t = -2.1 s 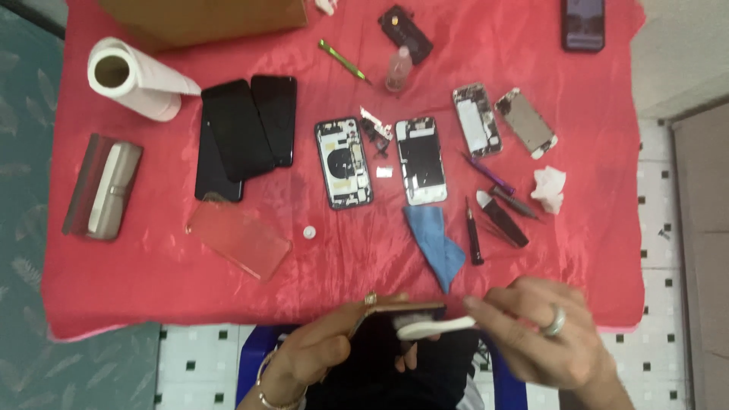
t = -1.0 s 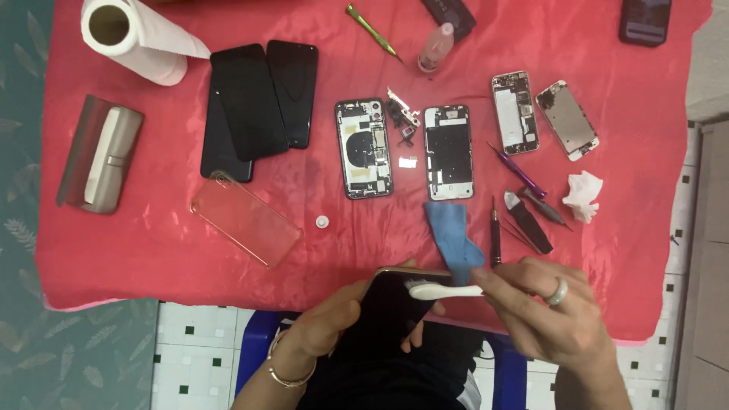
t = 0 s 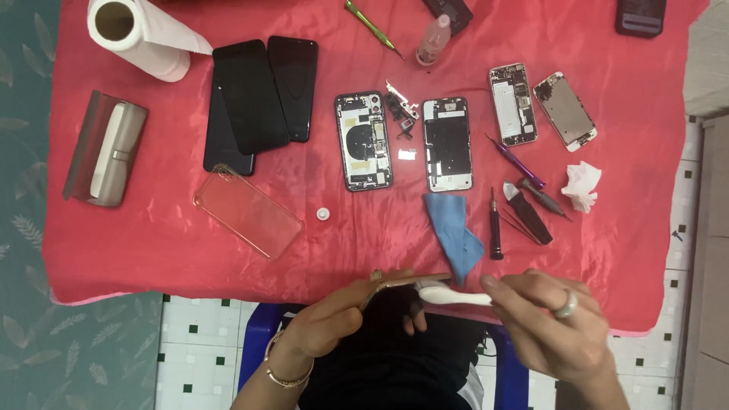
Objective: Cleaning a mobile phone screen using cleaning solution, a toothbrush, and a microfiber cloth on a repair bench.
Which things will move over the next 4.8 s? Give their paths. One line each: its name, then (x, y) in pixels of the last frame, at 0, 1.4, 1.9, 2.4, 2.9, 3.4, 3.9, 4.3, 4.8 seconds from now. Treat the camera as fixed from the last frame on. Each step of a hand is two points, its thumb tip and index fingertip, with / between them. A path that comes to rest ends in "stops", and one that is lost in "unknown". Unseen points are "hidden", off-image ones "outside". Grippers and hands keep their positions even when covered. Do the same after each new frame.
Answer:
black smartphone with gold frame: (387, 313) (391, 258) (374, 223) (381, 229) (378, 231) (375, 220) (380, 216) (377, 214) (373, 217)
white and red toothbrush: (483, 300) (422, 302) (446, 316) (444, 310) (433, 314) (434, 304) (444, 296) (442, 294) (434, 296)
left hand: (363, 310)/(429, 277) (361, 232)/(426, 241) (357, 209)/(390, 181) (360, 213)/(395, 184) (358, 217)/(394, 185) (352, 204)/(390, 176) (354, 198)/(392, 177) stops
right hand: (499, 290)/(488, 279) (443, 301)/(425, 286) (454, 319)/(451, 303) (447, 310)/(451, 299) (440, 316)/(440, 303) (439, 307)/(441, 295) (449, 297)/(450, 283) (444, 296)/(448, 282) (437, 296)/(439, 284)

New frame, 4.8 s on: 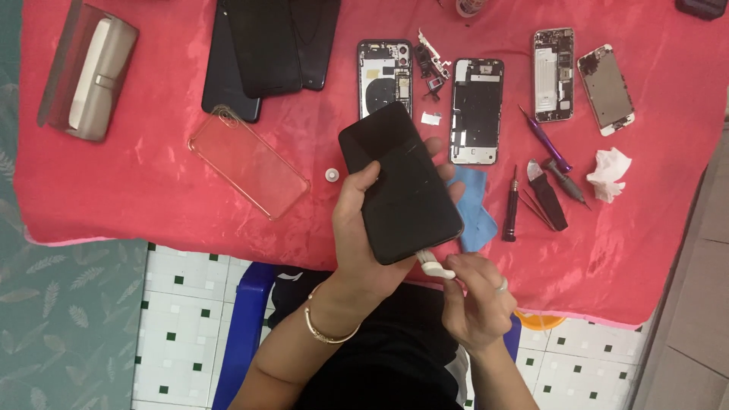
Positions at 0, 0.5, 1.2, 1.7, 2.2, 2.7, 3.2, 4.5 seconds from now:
black smartphone with gold frame: (400, 183) (401, 190) (409, 196) (416, 197) (420, 199) (401, 194) (385, 192) (397, 198)
left hand: (375, 161)/(427, 145) (376, 166)/(426, 147) (385, 173)/(435, 156) (391, 172)/(444, 158) (394, 173)/(451, 162) (376, 172)/(428, 149) (362, 177)/(416, 151) (372, 179)/(425, 160)
right hand: (450, 275)/(455, 263) (446, 276)/(452, 267) (446, 278)/(452, 270) (449, 278)/(452, 269) (449, 280)/(452, 271) (449, 281)/(458, 270) (451, 289)/(456, 270) (444, 293)/(444, 278)

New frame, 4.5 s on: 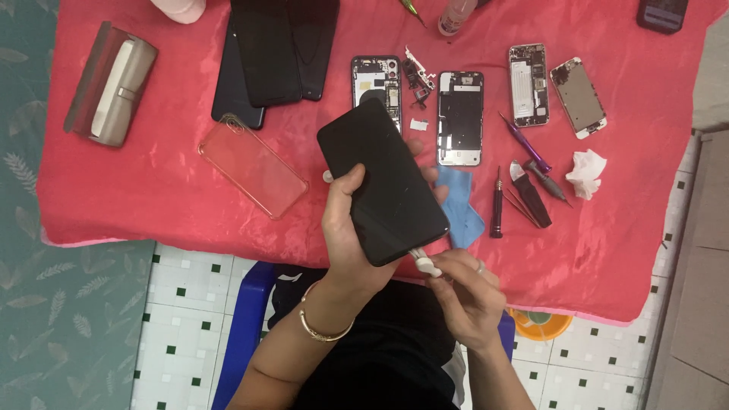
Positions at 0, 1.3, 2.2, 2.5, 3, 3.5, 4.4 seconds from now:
black smartphone with gold frame: (383, 182) (408, 195) (389, 189) (385, 188) (380, 186) (371, 182) (361, 184)
white and red toothbrush: (434, 271) (437, 277) (436, 282) (440, 276) (450, 275) (480, 257) (429, 288)
left hand: (360, 165)/(407, 149) (386, 171)/(442, 163) (365, 173)/(424, 163) (363, 175)/(416, 158) (359, 174)/(406, 149) (353, 171)/(400, 149) (346, 183)/(399, 156)
right hand: (432, 277)/(431, 262) (434, 278)/(435, 267) (437, 282)/(439, 267) (452, 268)/(450, 264) (447, 277)/(456, 260) (474, 265)/(477, 255) (438, 301)/(437, 291)

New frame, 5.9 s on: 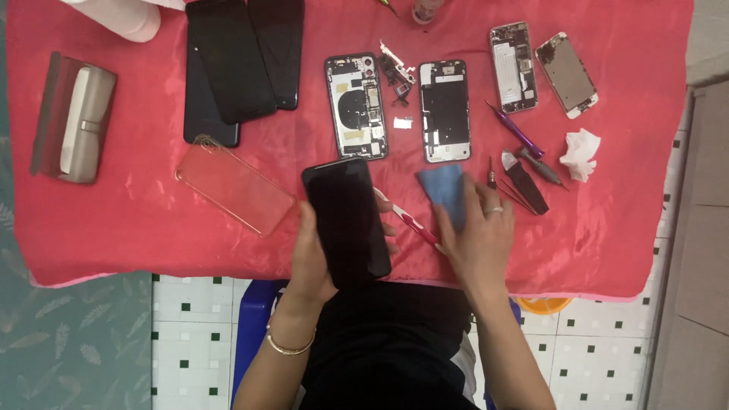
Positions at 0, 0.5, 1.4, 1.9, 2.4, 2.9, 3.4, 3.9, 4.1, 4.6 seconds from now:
black smartphone with gold frame: (346, 222) (357, 230) (361, 225) (366, 239) (371, 255) (369, 230) (365, 214) (369, 205) (378, 242) (362, 209)
blue microfiber cloth: (445, 195) (480, 213) (386, 209) (382, 200) (393, 183) (395, 219) (371, 256) (367, 245) (393, 185) (387, 246)
left hand: (309, 204)/(372, 188) (318, 201)/(388, 201) (330, 216)/(367, 206) (322, 215)/(363, 194) (335, 201)/(376, 182) (355, 203)/(388, 192) (332, 188)/(338, 170) (318, 192)/(375, 196) (317, 202)/(372, 214) (324, 182)/(376, 165)
right hand: (439, 205)/(463, 179) (512, 213)/(519, 166) (341, 267)/(338, 224) (350, 249)/(341, 211) (361, 260)/(349, 204) (381, 281)/(379, 234) (356, 330)/(350, 296) (343, 337)/(327, 280) (359, 261)/(356, 203) (363, 301)/(362, 269)

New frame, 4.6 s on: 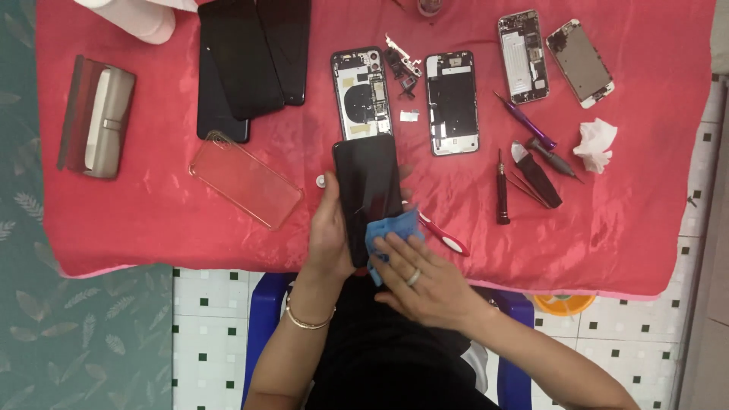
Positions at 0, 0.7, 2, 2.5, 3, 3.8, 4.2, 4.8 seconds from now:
black smartphone with gold frame: (369, 200) (362, 197) (385, 217) (390, 214) (395, 214) (405, 223) (415, 237) (416, 237)
blue microfiber cloth: (393, 237) (408, 214) (417, 183) (437, 198) (434, 194) (467, 231) (446, 232) (449, 226)
left hand: (331, 174)/(383, 156) (346, 187)/(358, 171) (401, 224)/(406, 202) (394, 216)/(403, 208) (397, 220)/(400, 201) (408, 232)/(410, 204) (428, 251)/(440, 218) (430, 249)/(440, 206)
right hand: (371, 293)/(369, 260) (404, 263)/(405, 222) (410, 208)/(403, 199) (452, 193)/(448, 157) (451, 192)/(439, 173) (477, 235)/(490, 225) (440, 228)/(451, 228) (450, 224)/(449, 231)

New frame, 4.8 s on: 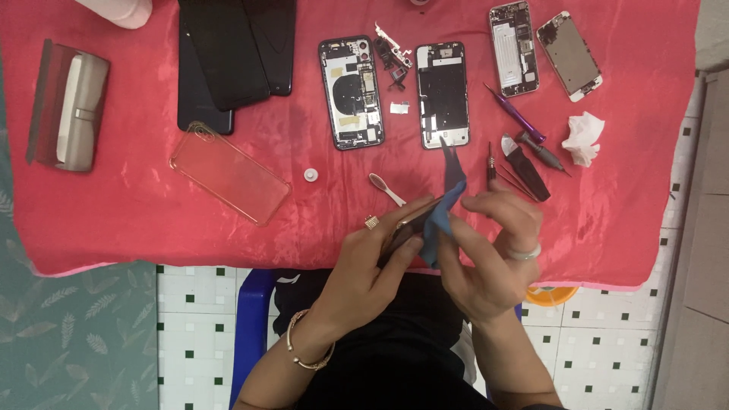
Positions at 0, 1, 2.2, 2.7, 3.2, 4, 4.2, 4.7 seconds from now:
black smartphone with gold frame: (408, 230) (404, 230) (404, 194) (405, 191) (385, 186) (150, 206) (155, 190) (159, 189)
blue microfiber cloth: (441, 219) (437, 216) (460, 215) (453, 205) (425, 232) (406, 224) (415, 217) (383, 235)
left hand: (422, 242)/(432, 199) (420, 244)/(430, 197) (344, 151)/(397, 142) (345, 158)/(407, 137) (321, 160)/(378, 129) (119, 182)/(121, 187) (121, 167)/(86, 147) (123, 173)/(108, 150)
right hand: (442, 217)/(441, 224) (434, 218)/(437, 219) (436, 260)/(437, 252) (452, 246)/(439, 241) (414, 288)/(414, 259) (442, 204)/(430, 208) (443, 201)/(427, 192) (408, 221)/(399, 216)

